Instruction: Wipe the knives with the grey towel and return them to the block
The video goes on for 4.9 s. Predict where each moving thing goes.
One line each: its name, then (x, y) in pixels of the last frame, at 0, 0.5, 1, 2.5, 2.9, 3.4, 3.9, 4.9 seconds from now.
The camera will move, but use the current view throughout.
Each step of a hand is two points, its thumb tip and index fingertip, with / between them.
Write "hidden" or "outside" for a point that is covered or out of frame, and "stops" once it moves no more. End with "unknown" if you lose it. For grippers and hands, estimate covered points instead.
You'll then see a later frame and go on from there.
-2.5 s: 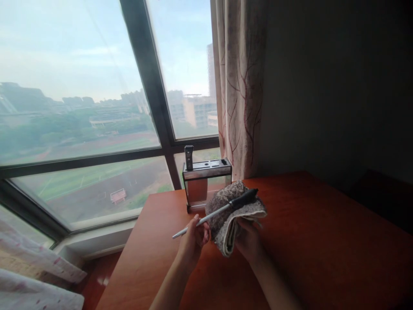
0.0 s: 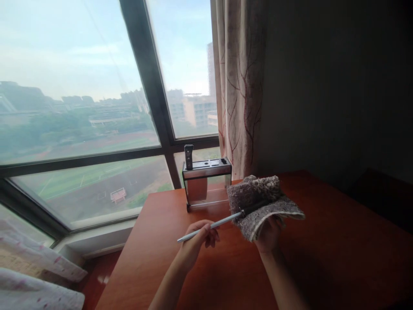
honing steel with black handle: (228, 219) (225, 220) (223, 217) (227, 225) (226, 223) (230, 229) (224, 221) (227, 221)
grey towel: (260, 206) (255, 206) (254, 204) (250, 208) (250, 208) (252, 210) (250, 207) (256, 206)
left hand: (210, 224)/(216, 230) (209, 223)/(214, 232) (202, 218)/(207, 220) (219, 230)/(221, 245) (219, 231)/(223, 230) (224, 235)/(227, 246) (215, 227)/(216, 228) (217, 230)/(218, 228)
right hand: (270, 212)/(263, 205) (255, 203)/(253, 199) (255, 202)/(252, 198) (252, 209)/(250, 206) (248, 207)/(248, 205) (250, 211)/(252, 204) (249, 209)/(250, 203) (262, 204)/(256, 200)

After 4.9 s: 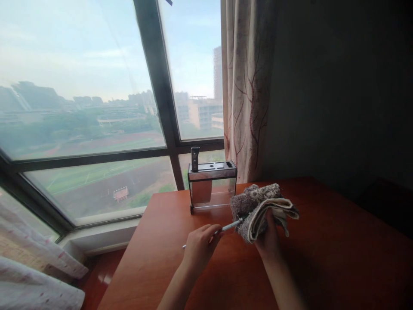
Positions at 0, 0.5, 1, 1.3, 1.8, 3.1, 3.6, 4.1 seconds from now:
left hand: (221, 233)/(222, 231) (218, 231)/(219, 229) (217, 231)/(218, 228) (215, 230)/(217, 230) (218, 231)/(217, 242) (216, 230)/(216, 232) (214, 230)/(214, 228) (218, 231)/(219, 242)
right hand: (268, 209)/(261, 205) (267, 208)/(262, 202) (268, 208)/(263, 202) (269, 209)/(264, 203) (270, 209)/(266, 202) stops

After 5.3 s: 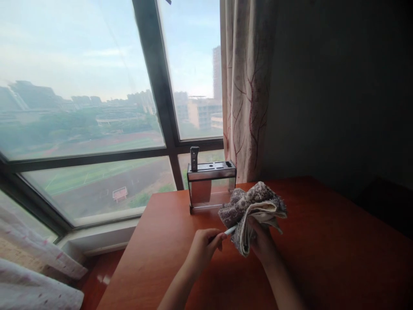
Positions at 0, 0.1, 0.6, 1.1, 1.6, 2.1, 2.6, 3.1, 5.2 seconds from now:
honing steel with black handle: (231, 230) (229, 229) (224, 223) (232, 236) (221, 223) (225, 227) (229, 226) (229, 230) (226, 226)
grey towel: (251, 214) (250, 213) (247, 214) (247, 218) (242, 215) (243, 214) (241, 218) (240, 223) hidden
left hand: (225, 233)/(225, 249) (224, 232)/(222, 248) (218, 230)/(217, 230) (229, 238)/(223, 253) (218, 229)/(217, 228) (223, 232)/(222, 239) (224, 230)/(225, 244) (224, 232)/(221, 249) (220, 233)/(219, 238)
right hand: (249, 218)/(250, 211) (248, 215)/(251, 208) (246, 213)/(249, 205) (247, 222)/(244, 215) (237, 215)/(244, 207) (239, 220)/(243, 209) (242, 221)/(239, 216) (242, 228)/(236, 224) unknown

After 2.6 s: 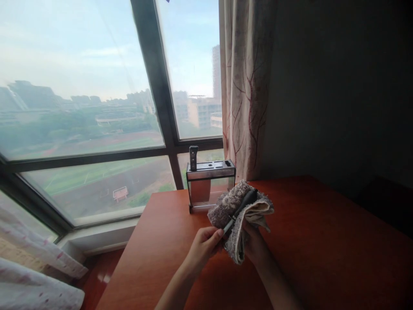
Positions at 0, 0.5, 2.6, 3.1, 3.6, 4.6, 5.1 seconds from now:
honing steel with black handle: (228, 226) (228, 230) (225, 226) (221, 221) (220, 223) (220, 223) (225, 227)
left hand: (224, 230)/(224, 244) (223, 232)/(221, 249) (219, 232)/(219, 237) (216, 229)/(215, 229) (215, 229)/(215, 228) (214, 230)/(214, 228) (217, 233)/(218, 234)
right hand: (241, 220)/(238, 215) (241, 227)/(235, 223) unknown

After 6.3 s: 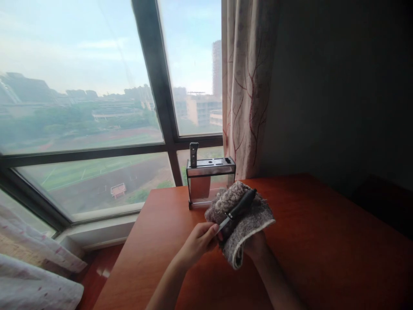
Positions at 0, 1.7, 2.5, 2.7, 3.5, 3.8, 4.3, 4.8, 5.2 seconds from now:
honing steel with black handle: (224, 223) (225, 221) (227, 224) (220, 221) (230, 229) (227, 224) (230, 222) (229, 221) (231, 225)
grey towel: (239, 220) (253, 207) (248, 206) (244, 209) (247, 211) (246, 208) (253, 206) stops
left hand: (219, 225)/(222, 242) (219, 227)/(218, 229) (226, 229)/(223, 241) (218, 226)/(217, 227) (226, 230)/(226, 248) (226, 226)/(224, 242) (224, 228)/(227, 238) (221, 229)/(219, 233) (222, 227)/(224, 241)
right hand: (244, 221)/(231, 222) (258, 210)/(253, 208) (243, 210)/(247, 201) (238, 210)/(245, 201) (243, 220)/(245, 213) (242, 212)/(246, 204) (253, 209)/(252, 205) (254, 207)/(254, 200) (255, 208)/(255, 202)

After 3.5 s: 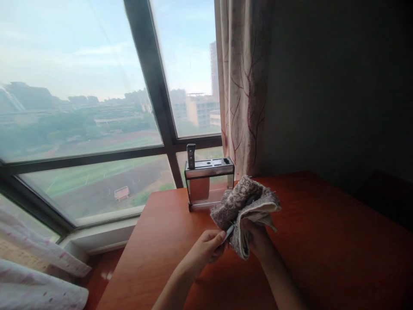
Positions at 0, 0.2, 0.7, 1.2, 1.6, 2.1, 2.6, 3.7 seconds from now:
honing steel with black handle: (230, 231) (227, 225) (230, 224) (229, 222) (231, 226) (231, 225) (235, 229) (227, 223)
grey towel: (246, 212) (245, 209) (253, 207) (254, 207) (256, 207) (257, 207) (257, 207) (252, 208)
left hand: (225, 232)/(225, 250) (226, 228)/(224, 244) (223, 230)/(227, 240) (220, 230)/(219, 235) (221, 229)/(224, 242) (225, 235)/(222, 238) (226, 233)/(228, 250) (220, 231)/(222, 232)
right hand: (242, 221)/(244, 214) (241, 213)/(245, 205) (253, 210)/(251, 205) (254, 207)/(253, 200) (254, 209)/(255, 202) (257, 210)/(257, 203) (258, 212)/(256, 207) (255, 212)/(253, 206)

